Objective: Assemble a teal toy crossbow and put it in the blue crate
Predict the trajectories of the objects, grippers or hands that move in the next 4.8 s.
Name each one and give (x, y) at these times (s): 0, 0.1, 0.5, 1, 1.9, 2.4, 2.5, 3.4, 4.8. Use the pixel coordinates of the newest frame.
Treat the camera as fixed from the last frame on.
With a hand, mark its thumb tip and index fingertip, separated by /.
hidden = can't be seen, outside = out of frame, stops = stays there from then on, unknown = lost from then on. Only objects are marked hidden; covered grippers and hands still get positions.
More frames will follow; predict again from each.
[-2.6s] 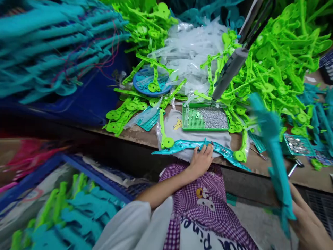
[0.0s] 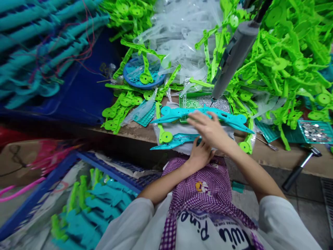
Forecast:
teal crossbow cover shell: (204, 114) (206, 115) (206, 115) (206, 115) (206, 133) (205, 134) (206, 134) (205, 135) (206, 138)
teal crossbow base shell: (195, 139) (209, 137) (210, 137) (205, 138) (218, 142) (216, 141) (217, 142) (215, 143) hidden
left hand: (213, 149)/(213, 141) (210, 148)/(212, 140) (210, 149)/(215, 141) (213, 150)/(214, 138) (210, 150)/(215, 139) (208, 151)/(213, 142) (210, 150)/(213, 141) (219, 156)/(212, 138) (218, 155)/(211, 140)
right hand: (195, 129)/(184, 121) (185, 143)/(169, 139) (189, 144)/(181, 133) (221, 124)/(218, 113) (228, 139)/(222, 130) (226, 143)/(221, 133) (225, 143)/(220, 133) (225, 146)/(222, 134) (237, 156)/(234, 136)

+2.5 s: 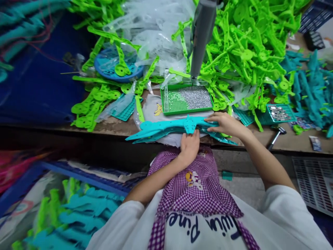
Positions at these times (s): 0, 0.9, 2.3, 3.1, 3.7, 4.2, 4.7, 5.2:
teal crossbow cover shell: (189, 124) (188, 124) (190, 129) (191, 129) stops
left hand: (194, 138)/(197, 130) (203, 143)/(196, 128) (203, 143)/(195, 130) (203, 143)/(195, 131) (202, 146)/(197, 131) (198, 160)/(204, 148) (177, 133)/(180, 123) (179, 134)/(180, 126)
right hand: (207, 129)/(202, 121) (206, 131)/(203, 121) (219, 140)/(216, 124) (226, 137)/(226, 133) (207, 132)/(200, 127) (207, 133)/(200, 128) (209, 136)/(201, 129) (200, 120)/(197, 114)

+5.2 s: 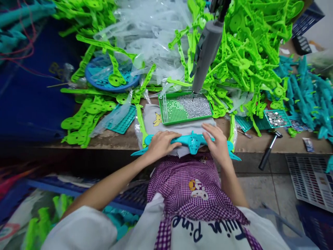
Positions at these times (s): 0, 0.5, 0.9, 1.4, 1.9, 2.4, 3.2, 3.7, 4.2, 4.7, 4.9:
teal crossbow cover shell: (193, 142) (187, 135) (186, 135) (191, 136) stops
grey electric screwdriver: (207, 54) (207, 54) (207, 54) (184, 60) (183, 71) (184, 74) (206, 98) (200, 99) (194, 91) (198, 94) (198, 97)
left hand: (180, 144)/(180, 136) (179, 138)/(179, 130) (176, 138)/(179, 131) (175, 138)/(178, 133) (176, 139)/(178, 134) (176, 139)/(178, 134) (176, 138)/(177, 134) (176, 139)/(177, 134) (177, 138)/(184, 129) stops
right hand: (202, 132)/(198, 125) (190, 142)/(185, 131) (189, 143)/(185, 131) (173, 70)/(174, 62) (171, 71)/(170, 79) (172, 74)/(169, 81) (204, 109)/(195, 105) (194, 109)/(188, 113) (191, 100)/(183, 104) (196, 104)/(190, 107) (194, 107)/(188, 109)

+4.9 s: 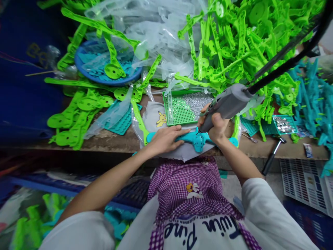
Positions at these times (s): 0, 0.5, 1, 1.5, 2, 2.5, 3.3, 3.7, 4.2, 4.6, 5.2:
teal crossbow cover shell: (197, 138) (196, 141) (197, 140) (197, 141) (197, 144) (200, 140) (201, 144) (202, 142) stops
grey electric screwdriver: (225, 107) (216, 118) (246, 88) (218, 35) stops
green crossbow limb with clear blade: (139, 120) (139, 120) (139, 120) (139, 120) (135, 121) (148, 113) (136, 123) (138, 120) (138, 120) (141, 122) (141, 116)
left hand: (183, 141)/(190, 130) (183, 142)/(189, 132) (185, 139)/(189, 128) (131, 132)/(122, 129) (145, 145)/(145, 132) (150, 140)/(154, 123) (155, 141)/(154, 137) (160, 138)/(158, 133) (160, 140)/(157, 132) (161, 137)/(158, 135) (160, 135)/(158, 133)
right hand: (214, 114)/(202, 114) (204, 128)/(198, 126) (228, 90)/(206, 89) (181, 144)/(180, 133) (187, 143)/(184, 135) (191, 143)/(189, 133) (166, 144)/(164, 142) (165, 142)/(166, 141) (168, 143)/(166, 145) (169, 139)/(167, 141) (238, 91)/(240, 65)

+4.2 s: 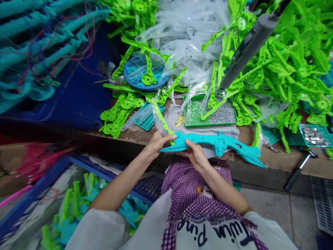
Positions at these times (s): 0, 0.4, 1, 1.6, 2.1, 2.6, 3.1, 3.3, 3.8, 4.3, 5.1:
teal crossbow cover shell: (217, 143) (217, 142) (216, 142) (214, 139) (214, 139) (215, 139) (213, 137) (215, 138) (217, 138) (216, 143) (199, 142)
grey electric screwdriver: (248, 50) (248, 50) (248, 50) (211, 63) (212, 74) (230, 71) (188, 103) (181, 103) (197, 96) (235, 92) (211, 86)
green crossbow limb with clear blade: (162, 118) (164, 121) (165, 115) (165, 112) (165, 113) (166, 112) (164, 115) (164, 115) (165, 116) (166, 120) (151, 124)
green crossbow limb with clear blade: (257, 135) (257, 135) (257, 134) (257, 132) (255, 131) (256, 133) (254, 135) (254, 135) (257, 135) (259, 135) (242, 134)
left hand: (178, 137)/(175, 130) (179, 134)/(176, 133) (178, 133)/(176, 132) (180, 131)/(177, 131) (180, 130)/(178, 130) (181, 130)/(179, 130) (181, 132)/(178, 130) (180, 132)/(177, 129) (180, 131)/(179, 128) (175, 143)/(174, 133) (168, 155)/(167, 154)
right hand: (185, 140)/(183, 142) (186, 137)/(183, 140) (255, 95)/(258, 72) (198, 68)/(195, 71) (202, 75)/(194, 82) (223, 71)/(207, 78) (175, 114)/(174, 122) (173, 114)/(173, 124) (190, 102)/(179, 107) (224, 101)/(210, 104) (191, 95)/(182, 94)

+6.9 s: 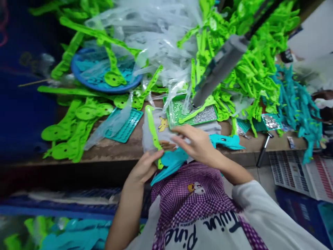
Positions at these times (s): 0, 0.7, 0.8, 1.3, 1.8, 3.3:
teal crossbow cover shell: (212, 140) (211, 146) (211, 147) (202, 161) (197, 161) (201, 139)
green crossbow limb with clear blade: (153, 132) (157, 133) (155, 133) (166, 136) (165, 134) (159, 123)
thin metal pick tool: hidden (249, 138) (258, 145) hidden hidden hidden
left hand: (166, 151)/(168, 146) (166, 152)/(170, 145) (168, 155)/(172, 146) (184, 168)/(186, 154) (185, 160)/(188, 157) (229, 163)/(223, 154)
right hand: (174, 135)/(173, 132) (256, 144)/(255, 145) (262, 144)/(261, 146) (197, 201)/(215, 192) (182, 190)/(201, 193) (232, 126)/(233, 125)

